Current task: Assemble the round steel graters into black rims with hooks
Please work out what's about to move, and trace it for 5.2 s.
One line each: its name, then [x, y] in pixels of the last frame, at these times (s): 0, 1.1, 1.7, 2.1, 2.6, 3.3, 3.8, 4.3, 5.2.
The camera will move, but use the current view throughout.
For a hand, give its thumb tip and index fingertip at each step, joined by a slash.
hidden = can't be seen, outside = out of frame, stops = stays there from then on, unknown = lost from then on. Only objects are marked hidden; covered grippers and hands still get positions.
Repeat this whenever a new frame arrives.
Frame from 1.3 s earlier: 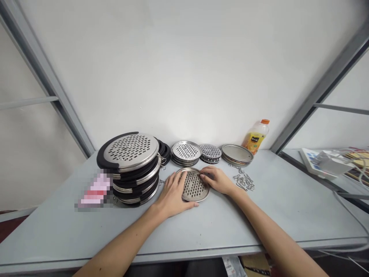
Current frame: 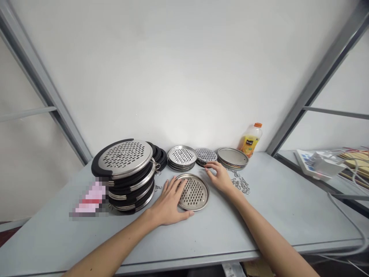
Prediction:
round perforated steel grater lid: [182, 155] [181, 156] [182, 156] [182, 155] [185, 152] [190, 165] [188, 180] [189, 185] [191, 192]
left hand: [192, 216]/[187, 181] [187, 209]/[185, 183] [187, 208]/[184, 182] [188, 208]/[184, 182] [186, 208]/[183, 178] [184, 197]/[166, 164] [186, 205]/[171, 165] [188, 209]/[173, 168] [190, 216]/[181, 176]
right hand: [206, 170]/[203, 169] [189, 168]/[186, 166] [190, 164]/[187, 164] [189, 165]/[185, 162] [196, 161]/[192, 160] [206, 157]/[202, 158] [201, 168]/[198, 163] [198, 170]/[196, 174] [196, 175]/[195, 180]

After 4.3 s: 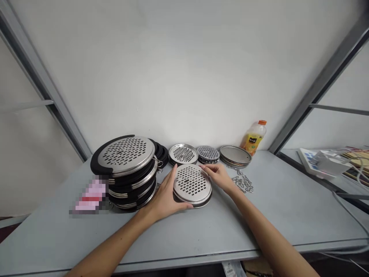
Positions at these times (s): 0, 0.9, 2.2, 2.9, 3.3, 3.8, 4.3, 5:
round steel tray with perforated insert: [197, 202] [197, 202] [197, 202] [197, 202] [197, 202] hidden hidden [195, 186]
left hand: [191, 207]/[176, 165] [193, 213]/[184, 173] [192, 211]/[183, 174] [191, 204]/[182, 172] [191, 206]/[183, 173] [191, 211]/[185, 175] unknown
right hand: [202, 167]/[199, 171] [199, 172]/[198, 177] [200, 171]/[198, 173] [200, 168]/[197, 171] [200, 167]/[197, 173] [198, 170]/[196, 174] [194, 175]/[193, 171] [204, 162]/[197, 173]

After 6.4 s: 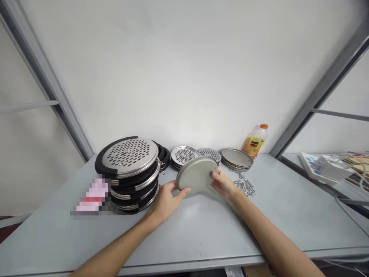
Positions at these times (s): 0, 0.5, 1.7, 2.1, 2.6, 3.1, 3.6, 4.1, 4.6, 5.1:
round steel tray with perforated insert: [197, 175] [194, 175] [191, 175] [197, 181] [197, 172] [191, 178] [193, 188] [190, 202] hidden hidden
round perforated steel grater lid: hidden hidden hidden hidden hidden hidden [193, 182] [190, 190] [186, 190] [194, 194]
left hand: [187, 187]/[187, 184] [182, 181]/[184, 179] [180, 177]/[183, 173] [191, 189]/[192, 194] [189, 186]/[190, 184] [186, 184]/[186, 186] [190, 197]/[185, 173] [191, 212]/[186, 178] [187, 195]/[179, 177] [190, 203]/[184, 179]
right hand: [210, 174]/[201, 171] [211, 178]/[201, 172] [201, 180]/[192, 172] [206, 173]/[199, 168] [210, 166]/[202, 164] [205, 177]/[198, 171] [203, 190]/[194, 182] [197, 186]/[191, 180] [187, 191]/[183, 176] [197, 180]/[192, 182]

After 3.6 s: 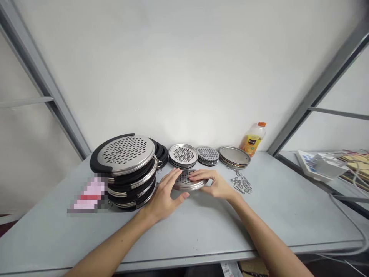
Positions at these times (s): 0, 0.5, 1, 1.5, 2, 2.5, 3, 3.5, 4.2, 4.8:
round steel tray with perforated insert: [190, 185] [186, 199] hidden hidden hidden hidden hidden hidden hidden hidden
round perforated steel grater lid: [190, 179] [186, 186] [183, 186] [191, 191] [194, 189] stops
left hand: [187, 194]/[183, 170] [188, 209]/[184, 175] [184, 192]/[176, 175] [187, 199]/[181, 177] [189, 205]/[181, 178] [187, 205]/[181, 177] [187, 208]/[181, 177] [187, 206]/[180, 177] [185, 209]/[186, 182] [185, 209]/[186, 183]
right hand: [200, 187]/[191, 179] [194, 183]/[188, 177] [184, 188]/[180, 174] [194, 178]/[189, 179] [201, 171]/[197, 170] [204, 170]/[201, 167] [200, 171]/[197, 171] [192, 180]/[186, 176] [164, 152]/[151, 146] [154, 155]/[151, 152]

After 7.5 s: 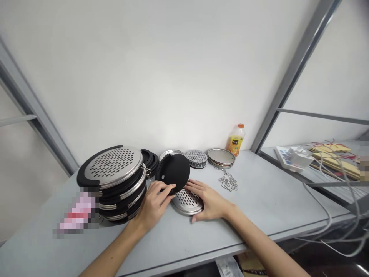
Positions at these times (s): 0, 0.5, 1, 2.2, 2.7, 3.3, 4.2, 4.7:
round perforated steel grater lid: [188, 198] [197, 178] [195, 179] [187, 189] [187, 191] [182, 194] stops
round black plastic rim holder: [173, 173] [172, 184] [176, 192] [177, 198] [182, 198] stops
left hand: [171, 194]/[177, 184] [172, 200]/[177, 188] [178, 213]/[184, 204] [177, 211]/[178, 187] [178, 215]/[181, 187] [177, 213]/[177, 182] [178, 212]/[172, 180] [179, 214]/[171, 180]
right hand: [194, 224]/[184, 186] [198, 187]/[196, 175] [199, 189]/[195, 175] [196, 186]/[192, 178] [196, 188]/[192, 178] [192, 195]/[187, 181] [196, 207]/[191, 181] [195, 208]/[190, 182]

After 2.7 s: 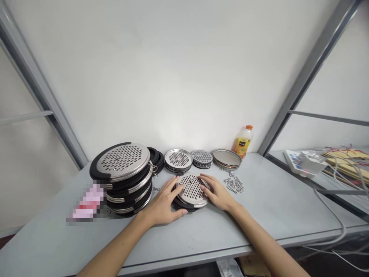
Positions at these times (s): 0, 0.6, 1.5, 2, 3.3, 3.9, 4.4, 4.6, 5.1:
left hand: [183, 212]/[186, 185] [182, 210]/[182, 180] [182, 209]/[177, 178] [183, 211]/[177, 177] [182, 209]/[177, 177] [183, 210]/[180, 180] [183, 212]/[181, 182] stops
right hand: [201, 187]/[197, 177] [197, 194]/[192, 179] [201, 206]/[196, 180] [199, 207]/[194, 181] [199, 206]/[195, 179] [201, 203]/[196, 176] [202, 209]/[194, 180] [202, 210]/[194, 180] [196, 209]/[192, 180]

